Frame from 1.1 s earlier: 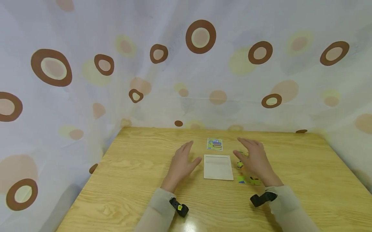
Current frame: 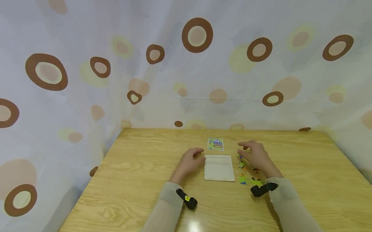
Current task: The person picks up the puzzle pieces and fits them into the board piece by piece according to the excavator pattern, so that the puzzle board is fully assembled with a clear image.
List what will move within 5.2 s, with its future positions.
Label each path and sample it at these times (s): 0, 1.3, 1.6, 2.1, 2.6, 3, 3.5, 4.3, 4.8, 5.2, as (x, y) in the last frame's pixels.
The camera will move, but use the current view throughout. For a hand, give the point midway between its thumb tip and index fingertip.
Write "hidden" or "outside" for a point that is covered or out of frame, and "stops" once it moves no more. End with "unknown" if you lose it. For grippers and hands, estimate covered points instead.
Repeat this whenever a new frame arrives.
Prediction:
green puzzle piece with black spot: (241, 157) (240, 155) (241, 154) (240, 152) (235, 152) (227, 155) (216, 158) (210, 161) stops
right hand: (240, 146) (243, 151) (244, 152) (244, 150) (239, 149) (231, 152) (220, 154) (215, 158) stops

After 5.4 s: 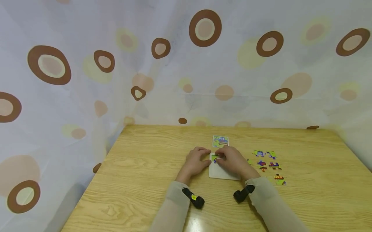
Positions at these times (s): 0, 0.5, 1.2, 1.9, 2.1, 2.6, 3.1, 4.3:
blue and green puzzle piece: (259, 153) (259, 153) (259, 153) (259, 153) (259, 153) (259, 153) (259, 153) (252, 151)
right hand: (218, 156) (223, 152) (241, 149) (252, 147) (255, 147) (258, 149) (260, 151) (253, 148)

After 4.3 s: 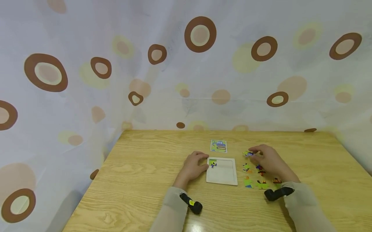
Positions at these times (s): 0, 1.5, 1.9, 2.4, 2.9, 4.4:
blue and green puzzle piece: (250, 154) (222, 162) stops
right hand: (251, 152) (226, 160) (224, 162) (223, 162) (223, 162) (242, 152)

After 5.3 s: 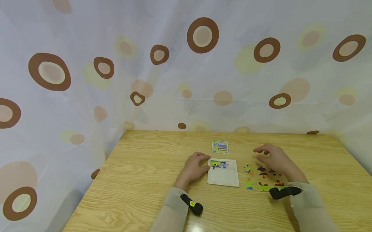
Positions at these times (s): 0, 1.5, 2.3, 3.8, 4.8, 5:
green corner puzzle piece with purple edge: hidden (271, 159) (272, 160) (265, 155) (254, 154) (252, 155)
right hand: (256, 152) (269, 157) (269, 158) (264, 152) (255, 152) (253, 152)

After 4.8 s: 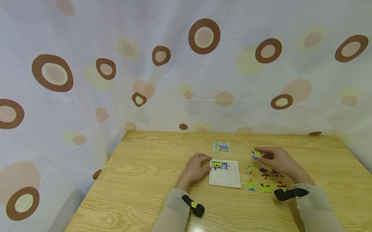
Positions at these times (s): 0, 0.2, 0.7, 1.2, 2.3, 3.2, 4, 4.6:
green corner puzzle piece with purple edge: (256, 155) (253, 156) (246, 157) (241, 158) (232, 166) stops
right hand: (257, 152) (255, 153) (247, 155) (244, 156) (236, 164) (234, 165) stops

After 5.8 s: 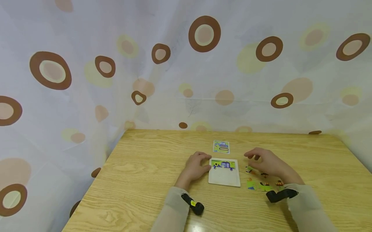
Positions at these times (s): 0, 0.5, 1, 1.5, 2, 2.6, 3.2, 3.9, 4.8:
green puzzle piece with dark markings: (249, 169) (249, 169) (249, 169) (249, 169) (247, 166) (240, 162) (229, 164) (220, 170) (219, 173)
right hand: (248, 157) (249, 164) (248, 167) (248, 167) (246, 164) (240, 160) (232, 164) (223, 170) (222, 174)

